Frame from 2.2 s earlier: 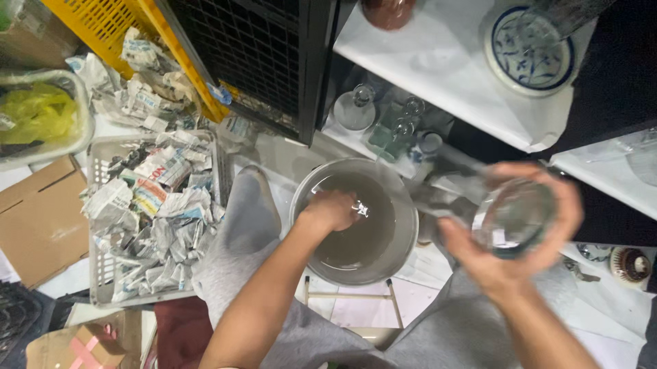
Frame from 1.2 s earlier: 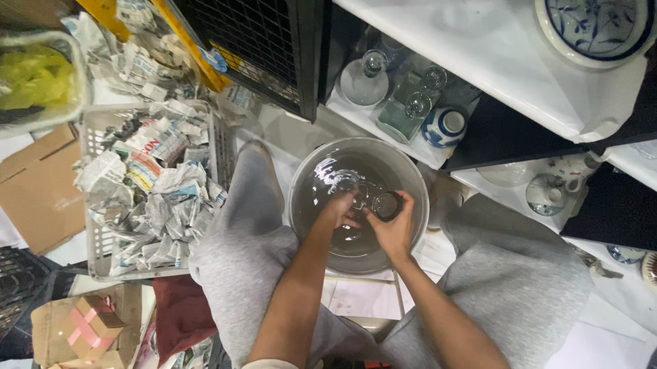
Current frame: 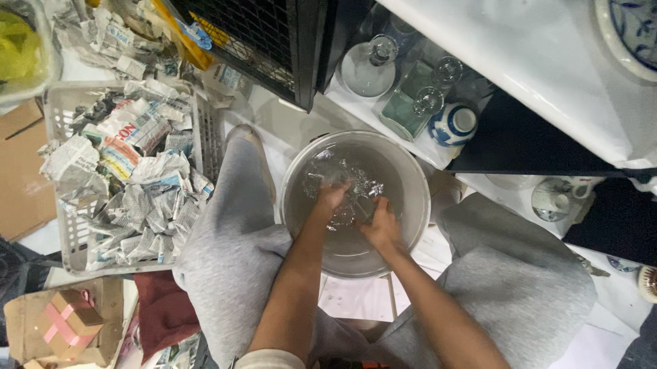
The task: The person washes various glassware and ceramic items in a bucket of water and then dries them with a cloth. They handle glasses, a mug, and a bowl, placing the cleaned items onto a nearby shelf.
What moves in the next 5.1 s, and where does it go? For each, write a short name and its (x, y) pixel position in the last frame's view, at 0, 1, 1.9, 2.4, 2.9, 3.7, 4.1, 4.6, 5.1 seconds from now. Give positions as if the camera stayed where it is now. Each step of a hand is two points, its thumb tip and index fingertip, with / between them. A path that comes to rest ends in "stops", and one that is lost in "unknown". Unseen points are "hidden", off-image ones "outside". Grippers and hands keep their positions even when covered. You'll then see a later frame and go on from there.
tall clear glass vase: (347, 192) (351, 190) (351, 185) (368, 199) (339, 198) (341, 205) (334, 207) (334, 187) (345, 198)
left hand: (349, 181)/(334, 181) (365, 199)/(339, 179) (362, 173)/(343, 163) (344, 167)/(338, 185) (331, 172)/(321, 187) (329, 167)/(336, 179) (339, 171)/(324, 182) (343, 174)/(322, 181) (343, 183)/(341, 196)
right hand: (354, 224)/(377, 199) (348, 215)/(354, 203) (347, 204)/(359, 193) (386, 195)/(381, 189) (341, 223)/(349, 207) (339, 207)/(333, 219) (334, 212)/(328, 216) (340, 213)/(357, 188) (352, 191)/(354, 191)

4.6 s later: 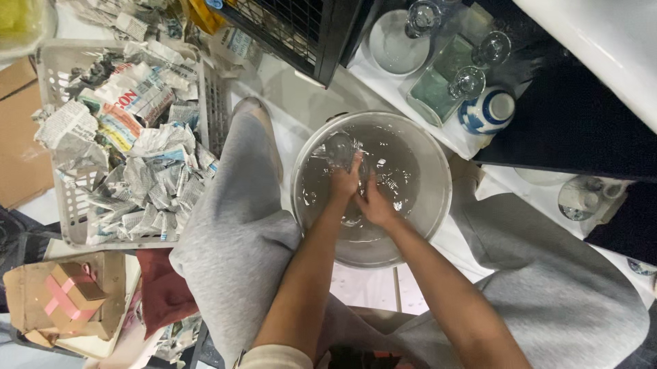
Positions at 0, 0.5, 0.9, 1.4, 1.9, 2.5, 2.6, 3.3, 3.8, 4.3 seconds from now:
tall clear glass vase: (349, 169) (360, 181) (358, 179) (362, 185) (364, 181) (367, 173) (366, 174) (366, 176) (363, 169) (385, 170)
left hand: (359, 156)/(336, 162) (361, 166)/(356, 179) (371, 190)/(370, 196) (379, 192)/(363, 199) (383, 188)/(355, 187) (384, 184)/(356, 189) (383, 185)/(354, 190) (357, 207)/(346, 192) (359, 200)/(353, 173) (377, 205)/(364, 172)
right hand: (354, 196)/(373, 171) (368, 174)/(369, 174) (376, 173)/(375, 172) (384, 159)/(389, 163) (389, 154)/(379, 161) (391, 151)/(379, 162) (393, 152)/(380, 161) (388, 156)/(394, 155) (357, 174)/(388, 147) (386, 167)/(414, 146)

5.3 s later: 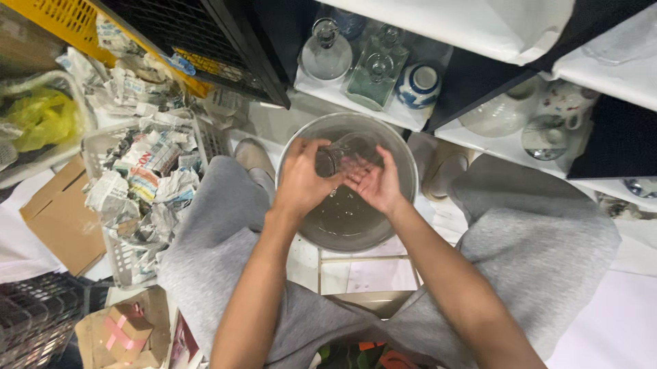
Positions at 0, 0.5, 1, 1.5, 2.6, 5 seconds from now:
tall clear glass vase: (342, 158) (352, 162) (341, 154) (357, 153) (346, 160) outside
left hand: (340, 175)/(327, 141) (356, 180)/(343, 119) (354, 178)/(340, 137) (358, 184)/(340, 133) (359, 180)/(346, 161) outside
right hand: (380, 148)/(355, 156) (355, 197)/(362, 143) (343, 173)/(346, 131) (345, 177)/(359, 139) (346, 184)/(364, 147) outside

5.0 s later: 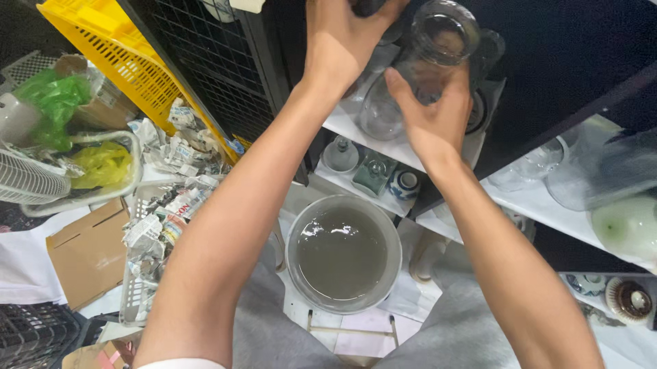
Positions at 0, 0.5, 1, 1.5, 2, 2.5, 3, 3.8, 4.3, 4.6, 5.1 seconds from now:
tall clear glass vase: (416, 72) (434, 70) (391, 42) hidden hidden hidden hidden hidden hidden hidden hidden
tall clear glass vase: (368, 26) (341, 59) (277, 181) (324, 230) (315, 227) (325, 235) (336, 243) (328, 237) (333, 238) (332, 240) (330, 252)
left hand: (400, 4)/outside (377, 79)/(310, 25) (309, 205)/(248, 158) (336, 237)/(315, 211) (328, 228)/(308, 218) (323, 229)/(314, 230) (333, 237)/(326, 245) (315, 232)/(302, 245) (326, 231)/(307, 230) (322, 236)/(306, 238) (336, 259)/(327, 259)
right hand: (390, 76)/(426, 52) (402, 73)/(447, 42) (373, 7)/outside unknown

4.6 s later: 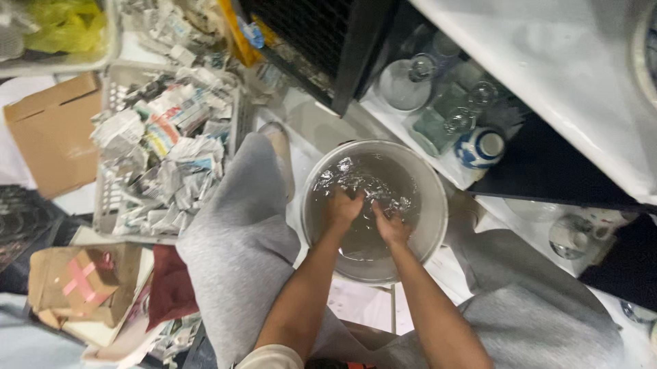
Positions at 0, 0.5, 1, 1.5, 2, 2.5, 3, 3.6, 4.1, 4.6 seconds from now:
tall clear glass vase: (368, 195) (361, 205) (366, 226) (368, 214) (382, 202) (376, 197) (371, 200) (370, 202) (375, 200) (387, 219)
left hand: (362, 193)/(339, 187) (371, 220)/(356, 213) (377, 249)/(363, 236) (367, 246)/(365, 227) (364, 204)/(367, 191) (358, 170)/(362, 166) (354, 175)/(355, 177) (355, 177)/(358, 175) (360, 176)/(359, 172) (360, 180)/(375, 184)
right hand: (377, 206)/(399, 212) (373, 212)/(398, 207) (371, 223)/(367, 224) (371, 222)/(383, 223) (370, 216)/(396, 201) (370, 217)/(384, 203) (365, 217)/(373, 214) (365, 223)/(377, 209) (374, 218)/(387, 200) (383, 222)/(409, 184)

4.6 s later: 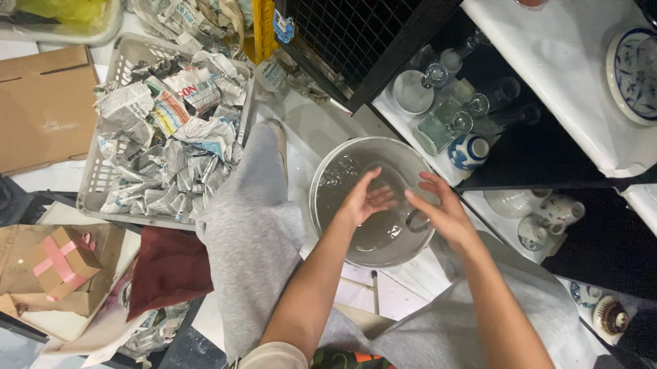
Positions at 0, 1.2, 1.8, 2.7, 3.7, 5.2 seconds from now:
tall clear glass vase: (398, 207) (426, 189) (449, 182) (451, 189) (437, 196) outside
left hand: (376, 171)/(382, 180) (396, 188)/(407, 173) (392, 168)/(394, 169) (402, 162)/(390, 161) (429, 166)/(418, 161) (413, 170)/(400, 157)
right hand: (405, 202)/(424, 175) (426, 200)/(461, 166) (430, 190)/(463, 163) (434, 191)/(466, 166) (430, 203)/(472, 173) outside

